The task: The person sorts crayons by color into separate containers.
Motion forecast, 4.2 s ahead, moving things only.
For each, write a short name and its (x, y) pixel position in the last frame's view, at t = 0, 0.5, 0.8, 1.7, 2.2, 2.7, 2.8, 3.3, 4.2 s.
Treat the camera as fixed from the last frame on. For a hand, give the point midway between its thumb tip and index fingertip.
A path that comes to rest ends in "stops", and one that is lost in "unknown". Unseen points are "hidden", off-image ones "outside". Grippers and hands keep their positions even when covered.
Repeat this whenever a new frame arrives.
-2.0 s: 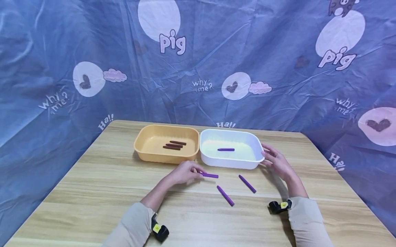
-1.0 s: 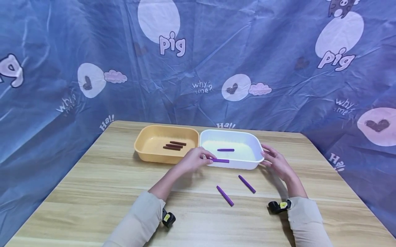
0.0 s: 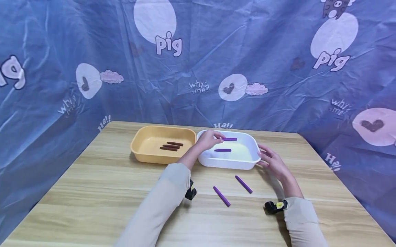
purple crayon: (229, 139) (226, 141) (223, 143) (222, 148) stops
left hand: (228, 140) (227, 142) (224, 143) (223, 147) (228, 141) (227, 152) (226, 156) (227, 172) (222, 191)

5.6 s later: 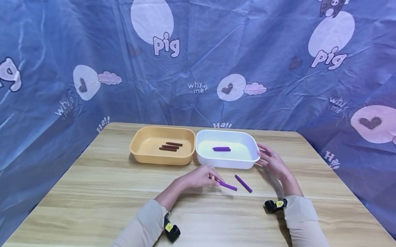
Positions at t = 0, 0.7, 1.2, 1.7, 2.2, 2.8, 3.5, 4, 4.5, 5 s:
purple crayon: (227, 186) (230, 172) (231, 160) (230, 145) (229, 139) (223, 142) (221, 145) stops
left hand: (226, 186) (229, 172) (229, 160) (229, 145) (229, 140) (223, 142) (222, 145) (224, 143) (228, 145) (241, 159)

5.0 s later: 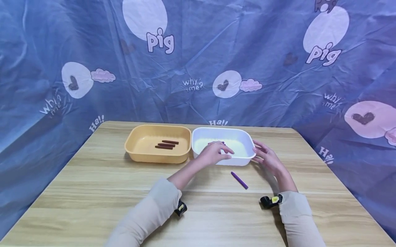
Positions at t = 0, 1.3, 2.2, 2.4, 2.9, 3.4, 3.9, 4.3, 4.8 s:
purple crayon: (239, 180) (240, 177) (239, 177) (240, 177) (239, 176) (241, 175) (242, 169) (238, 157) hidden
left hand: (237, 156) (241, 181) (241, 180) (241, 180) (240, 179) (240, 177) (242, 171) (238, 158) unknown

